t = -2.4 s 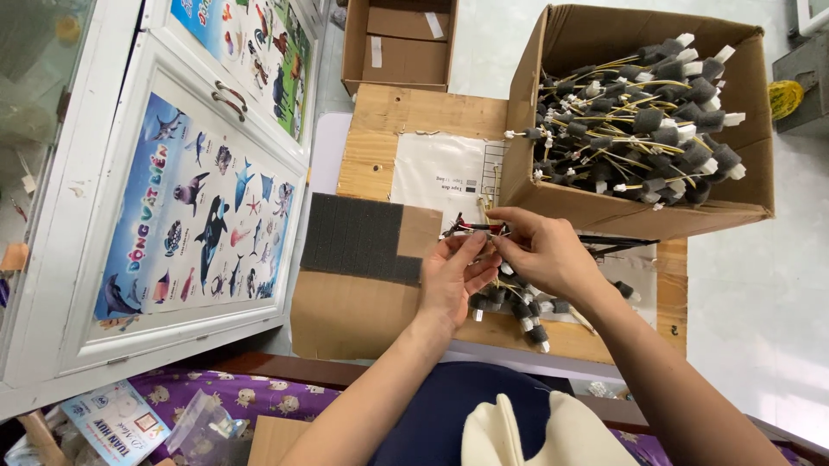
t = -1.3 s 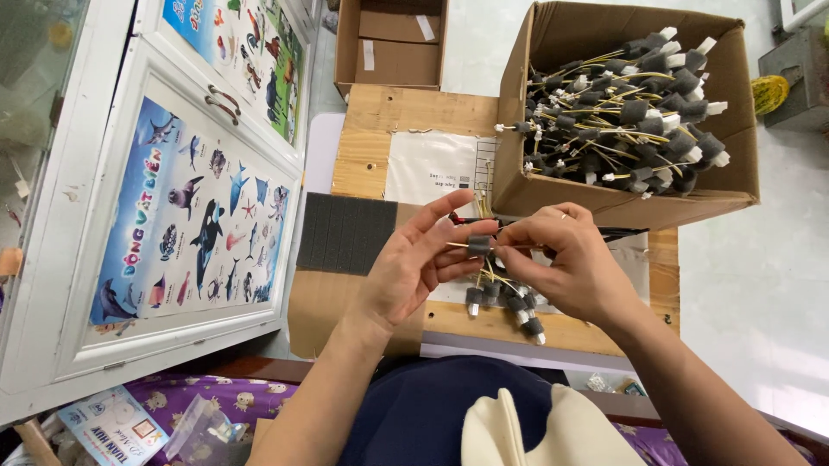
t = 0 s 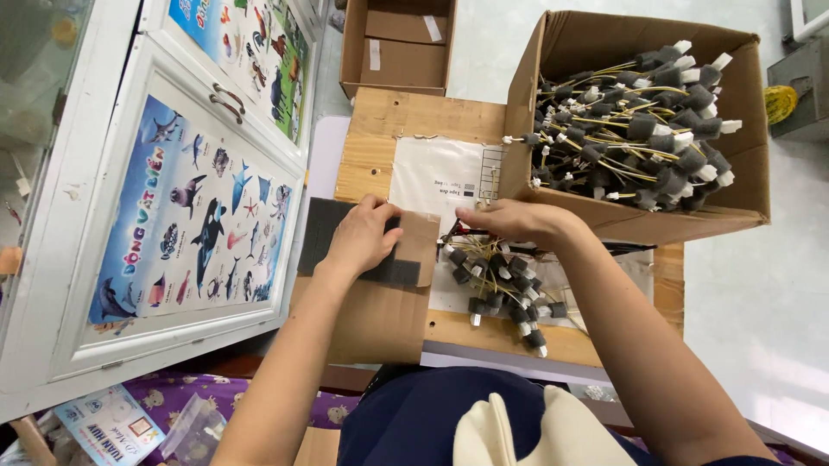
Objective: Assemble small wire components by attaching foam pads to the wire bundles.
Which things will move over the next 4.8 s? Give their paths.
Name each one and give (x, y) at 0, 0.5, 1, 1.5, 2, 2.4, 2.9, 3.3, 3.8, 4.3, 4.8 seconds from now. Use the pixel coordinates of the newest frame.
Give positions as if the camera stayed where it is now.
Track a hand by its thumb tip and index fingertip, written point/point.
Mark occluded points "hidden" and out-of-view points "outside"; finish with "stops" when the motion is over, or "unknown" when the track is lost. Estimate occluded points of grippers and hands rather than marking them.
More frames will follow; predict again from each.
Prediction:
yellow wire bundle with white connectors: (484, 207) (471, 206) (504, 198) (505, 192) (480, 197) (477, 231) (483, 232) (484, 234) (487, 233) (494, 232) (486, 249)
small gray foam pad: hidden hidden hidden hidden hidden hidden hidden (411, 221) (473, 238) (474, 234) (470, 246)
left hand: (400, 232)/(398, 214) (404, 235)/(401, 217) (429, 205)/(424, 190) (453, 171)/(455, 174) (471, 190)/(477, 191) (450, 225)/(453, 226) (393, 237)/(397, 222) (410, 231)/(399, 230) (466, 246)/(460, 252) (443, 232)/(467, 258) (479, 251)/(473, 211)
right hand: (463, 215)/(475, 228) (468, 191)/(475, 228) (502, 218)/(506, 214) (521, 201)/(524, 187) (489, 206)/(486, 185) (478, 234)/(478, 227) (485, 241)/(482, 230) (490, 240)/(486, 233) (491, 238)/(489, 229) (492, 231)/(494, 227) (493, 244)/(490, 241)

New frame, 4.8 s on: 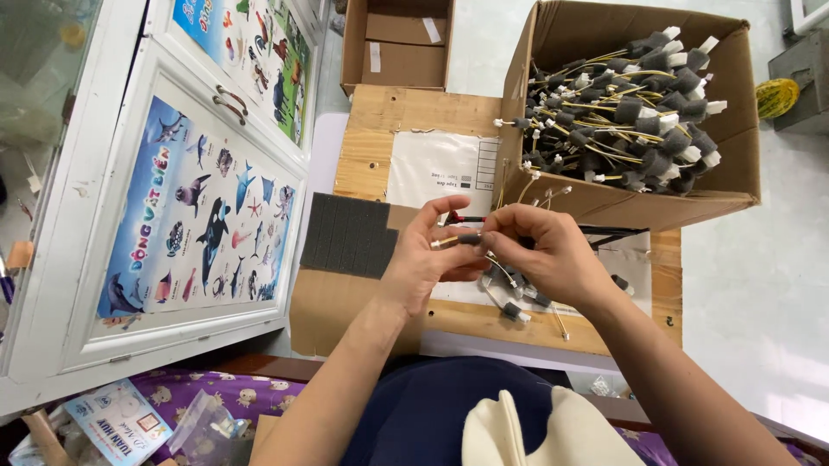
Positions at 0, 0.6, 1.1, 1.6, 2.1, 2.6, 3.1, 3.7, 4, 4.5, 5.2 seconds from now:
yellow wire bundle with white connectors: (484, 242) (496, 239) (617, 135) hidden hidden hidden hidden hidden hidden hidden hidden
yellow wire bundle with white connectors: hidden hidden (504, 255) (488, 226) (475, 228) (480, 229) (485, 228) (489, 228) (490, 226) (493, 230) (496, 239)
left hand: (478, 244)/(471, 204) (481, 256)/(461, 177) (504, 266)/(497, 252) (477, 226)/(482, 223) (432, 225)/(433, 221) (417, 301)/(397, 292) (468, 251)/(463, 248) (472, 243)/(467, 248) (472, 240)/(467, 247) (471, 230)/(471, 249) (484, 246)/(478, 209)
right hand: (491, 237)/(489, 234) (497, 232)/(496, 244) (615, 140)/(621, 138) (496, 239)/(491, 212) (483, 231)/(484, 221) (484, 238)/(482, 227) (489, 234)/(486, 224) (490, 232)/(486, 222) (492, 231)/(489, 222) (493, 236)/(495, 226) (498, 239)/(498, 236)

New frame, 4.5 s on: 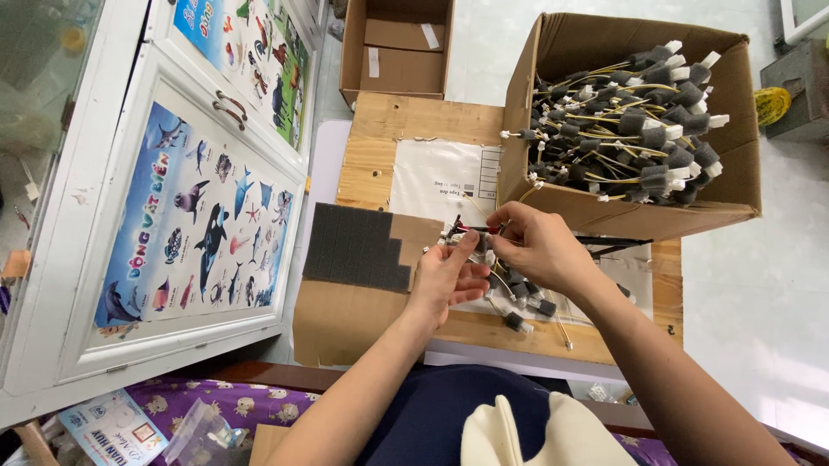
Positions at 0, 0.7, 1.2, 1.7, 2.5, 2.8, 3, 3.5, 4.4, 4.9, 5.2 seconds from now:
yellow wire bundle with white connectors: (491, 234) (495, 243) (503, 243) (602, 143) hidden hidden hidden hidden hidden hidden hidden
yellow wire bundle with white connectors: hidden hidden hidden hidden (561, 189) (579, 194) (624, 176) (613, 158) (600, 192) stops
small gray foam pad: (478, 241) (478, 240) (488, 242) (573, 148) hidden hidden hidden hidden hidden hidden hidden
left hand: (469, 234)/(469, 253) (482, 250)/(476, 213) (478, 257)/(464, 178) (443, 238)/(421, 194) (401, 216)/(397, 206) (479, 213)/(474, 210) (638, 179)/(611, 171) (609, 102)/(611, 105) (561, 171)/(573, 163) (558, 197)/(535, 173) (544, 194)/(542, 183)
right hand: (492, 240)/(493, 230) (496, 243)/(497, 240) (506, 240)/(504, 248) (589, 157)/(589, 153) (544, 199)/(552, 201) (564, 210)/(567, 206) (581, 220)/(584, 201) (612, 184)/(639, 172) (609, 178)/(598, 137) (622, 178)/(614, 147) (557, 188)/(558, 146)

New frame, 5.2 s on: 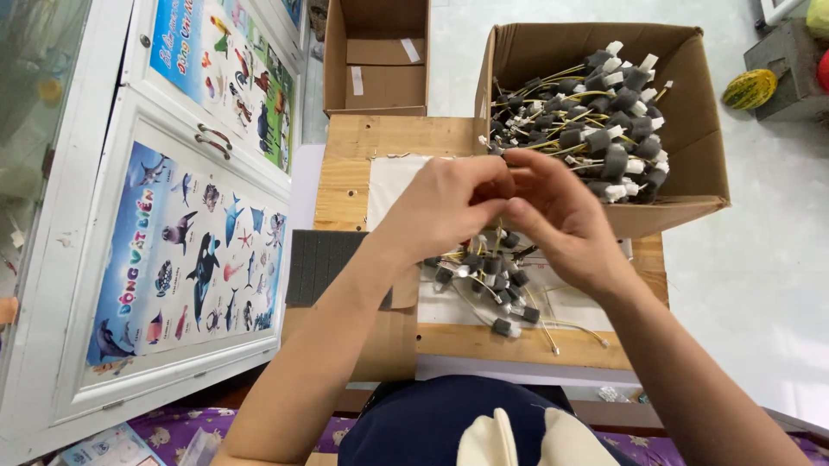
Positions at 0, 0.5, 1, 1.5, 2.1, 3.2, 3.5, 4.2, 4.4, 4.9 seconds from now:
yellow wire bundle with white connectors: (500, 220) (435, 240) (444, 243) (445, 243) (449, 243) (461, 249) (461, 251) (457, 250) (457, 258) (450, 253)
small gray foam pad: hidden hidden hidden (353, 234) (441, 250) (442, 242) (443, 237) (439, 248) (435, 255) hidden
left hand: (502, 204)/(499, 192) (406, 231)/(403, 229) (355, 254)/(360, 235) (365, 254)/(343, 244) (432, 261)/(431, 263) (404, 220)/(441, 240) (432, 242)/(442, 247) (440, 252)/(434, 219) (413, 223)/(436, 220) (439, 260)/(437, 220)
right hand: (513, 197)/(511, 156) (433, 244)/(433, 236) (450, 251)/(450, 239) (453, 251)/(452, 240) (455, 249)/(454, 236) (459, 252)/(461, 245) (459, 256)/(462, 247) (460, 256)/(459, 252) (456, 267)/(454, 258) (456, 256)/(458, 257)

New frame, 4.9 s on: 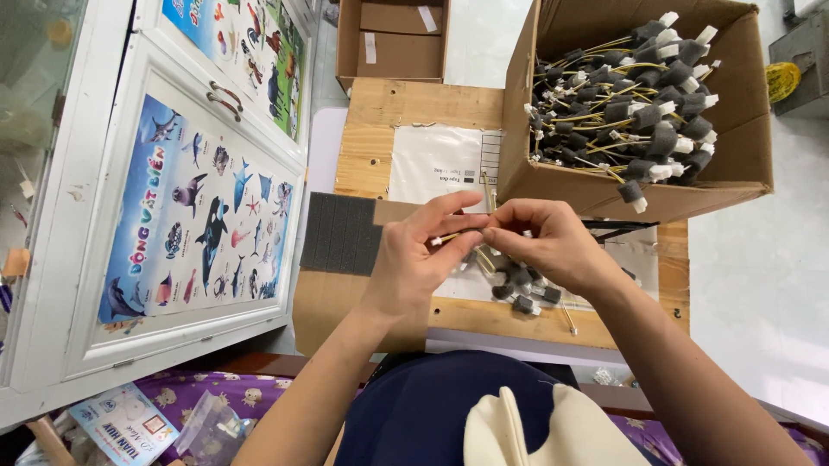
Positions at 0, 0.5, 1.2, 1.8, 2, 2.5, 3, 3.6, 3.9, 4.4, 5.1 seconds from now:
yellow wire bundle with white connectors: (482, 232) (470, 144) hidden hidden hidden hidden hidden hidden hidden hidden hidden
yellow wire bundle with white connectors: hidden (490, 240) (498, 221) (504, 227) (492, 222) (465, 213) (480, 225) (478, 226) (474, 225) (479, 224) (490, 223)
small gray foam pad: hidden hidden hidden hidden hidden hidden hidden (365, 205) (462, 236) (474, 230) (476, 228)
left hand: (473, 238)/(474, 196) (440, 136)/(429, 121) (484, 199)/(487, 191) (494, 212)/(495, 200) (474, 220)/(477, 209) (444, 210)/(449, 203) (372, 237)/(379, 210) (379, 227)/(354, 206) (457, 245)/(454, 248) (469, 237)/(467, 247) (468, 230)/(470, 249)
right hand: (486, 236)/(486, 237) (497, 243)/(490, 247) (498, 239)/(486, 230) (480, 259)/(474, 259) (492, 235)/(487, 223) (476, 221)/(472, 211) (484, 231)/(481, 217) (484, 235)/(480, 223) (485, 232)/(481, 221) (487, 230)/(481, 218) (491, 229)/(491, 215)

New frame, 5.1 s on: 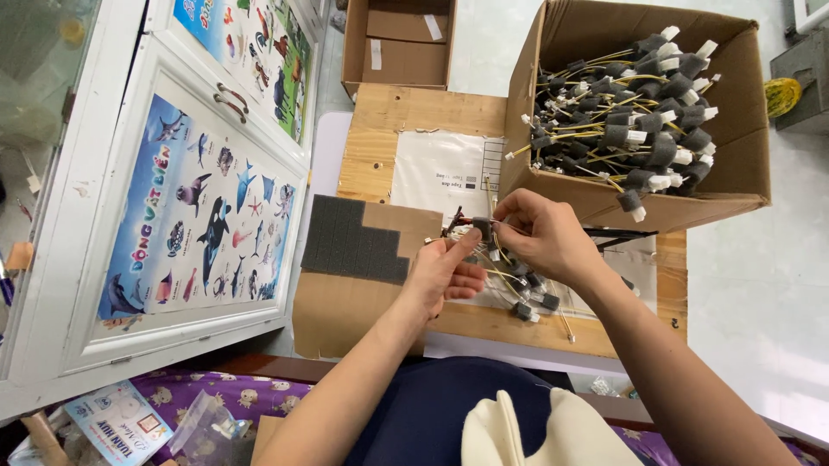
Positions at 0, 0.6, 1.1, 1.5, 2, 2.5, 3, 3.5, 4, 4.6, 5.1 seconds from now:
yellow wire bundle with white connectors: (495, 225) (498, 235) (503, 235) (525, 213) hidden hidden hidden hidden hidden hidden hidden
yellow wire bundle with white connectors: hidden hidden hidden hidden (499, 267) (478, 237) (475, 224) (491, 228) stops
small gray foam pad: (481, 229) (481, 235) (480, 232) (514, 209) hidden hidden hidden hidden hidden hidden hidden
small gray foam pad: hidden hidden hidden hidden hidden hidden hidden (388, 249) (389, 244) (446, 236) (478, 233)
left hand: (473, 232)/(474, 251) (481, 241)/(491, 215) (463, 225)/(470, 186) (486, 238)/(486, 182) (463, 272)/(461, 266) (471, 263)/(472, 252) (390, 251)/(398, 225) (404, 260)/(389, 239) (405, 259)/(380, 228) (433, 246)/(424, 233) (467, 244)/(466, 243)
right hand: (496, 231)/(497, 217) (499, 236)/(498, 230) (504, 247)/(501, 233) (543, 214)/(538, 211) (526, 264)/(527, 277) (485, 216)/(478, 202) (479, 225)/(474, 220) (491, 235)/(489, 190) (490, 233)/(486, 208) (489, 230)/(486, 219) (493, 229)/(488, 217)

